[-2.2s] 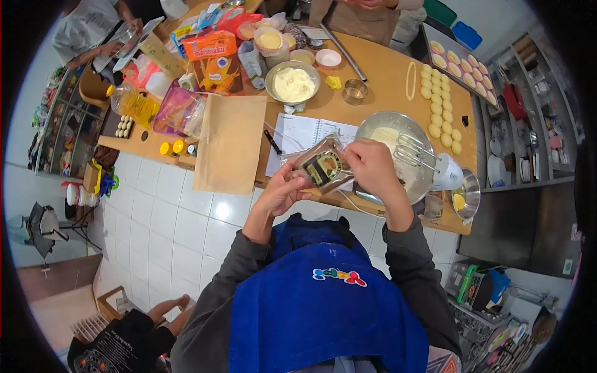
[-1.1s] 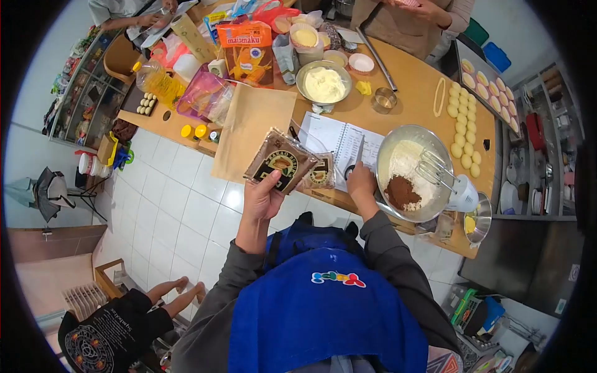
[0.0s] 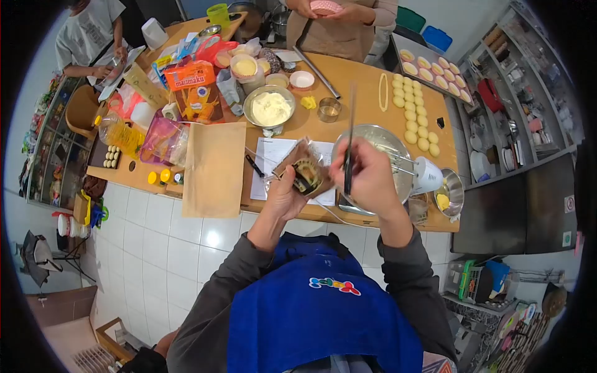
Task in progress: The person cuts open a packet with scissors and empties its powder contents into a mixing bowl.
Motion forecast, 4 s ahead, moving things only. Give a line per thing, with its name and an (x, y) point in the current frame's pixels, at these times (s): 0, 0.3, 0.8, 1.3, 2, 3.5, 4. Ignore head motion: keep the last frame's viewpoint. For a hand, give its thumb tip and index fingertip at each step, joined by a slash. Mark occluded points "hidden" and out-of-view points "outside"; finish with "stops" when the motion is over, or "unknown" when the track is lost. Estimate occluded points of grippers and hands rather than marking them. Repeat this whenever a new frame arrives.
brown cocoa powder packet: (304, 172) (341, 159) (359, 170) (351, 181) (353, 171) (341, 168) (328, 159)
black-handled scissors: (350, 149) (390, 136) (413, 140) (385, 149) (391, 143) (395, 151) (383, 200)
left hand: (284, 164)/(306, 151) (318, 149)/(340, 136) (338, 158)/(357, 150) (339, 164)/(354, 158) (338, 163)/(350, 157) (335, 176)/(338, 157) (332, 174)/(326, 151)
right hand: (337, 162)/(343, 148) (372, 155)/(379, 139) (389, 162)/(399, 145) (370, 171)/(375, 155) (375, 163)/(381, 150) (375, 164)/(383, 153) (374, 221)/(381, 206)

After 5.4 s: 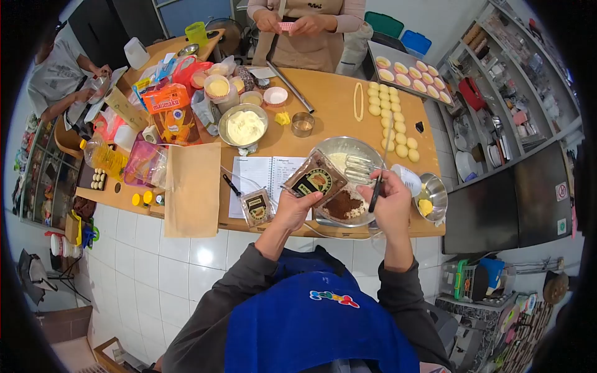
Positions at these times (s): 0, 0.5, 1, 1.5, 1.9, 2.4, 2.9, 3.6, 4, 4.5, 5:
brown cocoa powder packet: (316, 179) (298, 170) (299, 181) (308, 195) (313, 196) (313, 194) (321, 190) (316, 188) (316, 192) (310, 181) (297, 176)
black-handled scissors: (381, 175) (338, 197) (367, 184) (344, 174) (338, 172) (350, 167) (354, 159) (349, 166) (347, 164) (367, 163) (347, 213)
left hand: (321, 195)/(314, 169) (304, 183)/(296, 162) (289, 176)/(297, 166) (301, 184)/(309, 178) (299, 178)/(317, 179) (299, 186)/(312, 173) (306, 182)/(318, 176) (302, 177)/(317, 172) (305, 178)/(320, 174) (311, 189)/(311, 172) (302, 187)/(297, 166)
right hand: (360, 188)/(370, 176) (346, 210)/(350, 202) (349, 192)/(359, 180) (336, 194)/(340, 179) (336, 188)/(339, 175) (337, 190)/(341, 173) (344, 182)/(348, 167) (339, 183)/(342, 168) (340, 188)/(342, 172) (347, 179)/(356, 165) (342, 239)/(350, 225)

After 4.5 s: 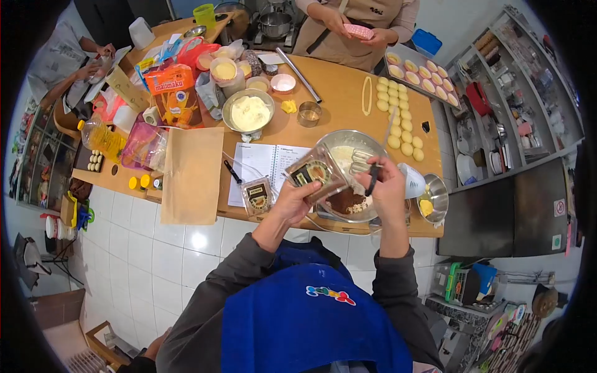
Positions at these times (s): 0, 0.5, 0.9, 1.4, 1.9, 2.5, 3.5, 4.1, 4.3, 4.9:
brown cocoa powder packet: (317, 174) (304, 168) (310, 175) (319, 181) (323, 182) (327, 188) (330, 189) (332, 191) (333, 189) (317, 173)
black-handled scissors: (378, 160) (353, 209) (353, 208) (353, 210) (355, 208) (357, 211) (358, 211) (360, 209) (362, 211) (372, 223)
left hand: (319, 183)/(319, 165) (309, 180)/(304, 158) (317, 189)/(315, 163) (322, 194)/(321, 168) (326, 194)/(326, 169) (330, 200)/(330, 175) (334, 202)/(335, 179) (336, 203)/(338, 181) (337, 199)/(337, 180) (322, 183)/(320, 163)
right hand: (357, 175)/(367, 162) (346, 236)/(355, 222) (343, 233)/(353, 217) (340, 235)/(354, 212) (341, 236)/(354, 219) (341, 238)/(356, 221) (339, 235)/(354, 219) (341, 231)/(356, 216) (343, 236)/(357, 216) (358, 243)/(369, 232)

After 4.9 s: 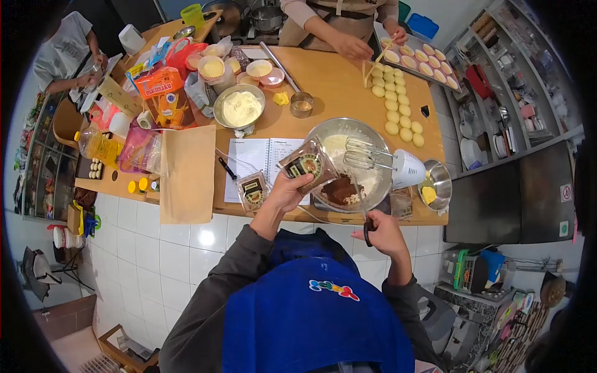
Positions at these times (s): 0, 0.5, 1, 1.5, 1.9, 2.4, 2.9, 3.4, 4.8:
brown cocoa powder packet: (307, 165) (263, 159) (284, 161) (329, 171) (332, 175) (335, 183) (340, 183) (337, 176) (342, 181)
black-handled scissors: (366, 214) (280, 194) (289, 180) stops
left hand: (312, 175)/(310, 154) (266, 169)/(264, 153) (291, 172)/(287, 153) (335, 184)/(333, 165) (336, 191)/(334, 172) (336, 196)/(337, 181) (339, 195)/(339, 182) (336, 192)/(335, 179) (340, 193)/(340, 179)
right hand: (353, 236)/(366, 223) (280, 206)/(286, 200) (329, 189)/(329, 184) (358, 186)/(358, 182) (361, 184)/(363, 183) (358, 189)/(361, 186) (363, 187)/(364, 186) (363, 190)/(365, 179) (367, 187)/(366, 186)

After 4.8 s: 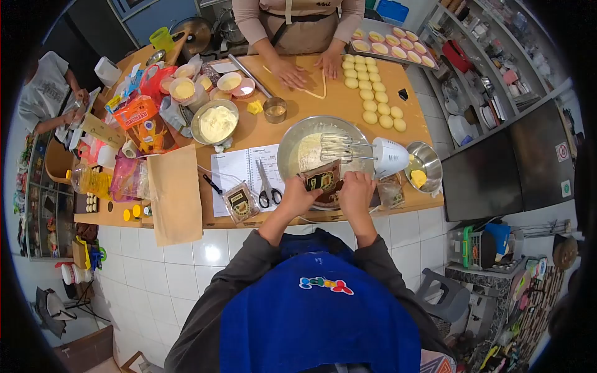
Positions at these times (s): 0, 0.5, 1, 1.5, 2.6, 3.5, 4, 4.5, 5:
right hand: (347, 181)/(346, 180) (362, 178)/(362, 177) (351, 178)/(350, 173) (351, 176)/(355, 171) (337, 185)/(336, 180) (335, 188)/(334, 180) (342, 191)/(342, 187) (273, 217)/(273, 210) (266, 224)/(262, 215)

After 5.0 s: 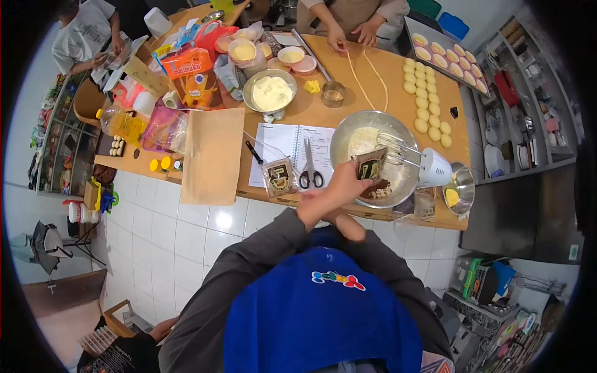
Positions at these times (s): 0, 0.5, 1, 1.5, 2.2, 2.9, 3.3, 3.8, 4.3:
brown cocoa powder packet: (370, 166) (383, 177) (386, 167) (384, 168) (380, 164) (373, 152) (370, 148) (371, 148) (367, 145)
left hand: (372, 182)/(366, 167) (373, 186)/(383, 171) (376, 177)/(377, 163) (372, 174)/(377, 161) (364, 166)/(364, 151) (360, 160)/(353, 140) (357, 156)/(344, 129) (356, 153)/(344, 126) (352, 150)/(336, 117)
right hand: (303, 205)/(300, 195) (411, 180)/(412, 164) (404, 173)/(402, 167) (398, 178)/(397, 172) (393, 173)/(391, 168) (391, 167)/(391, 163) (388, 164)/(387, 157) (391, 163)/(388, 157) (380, 161)/(377, 157)

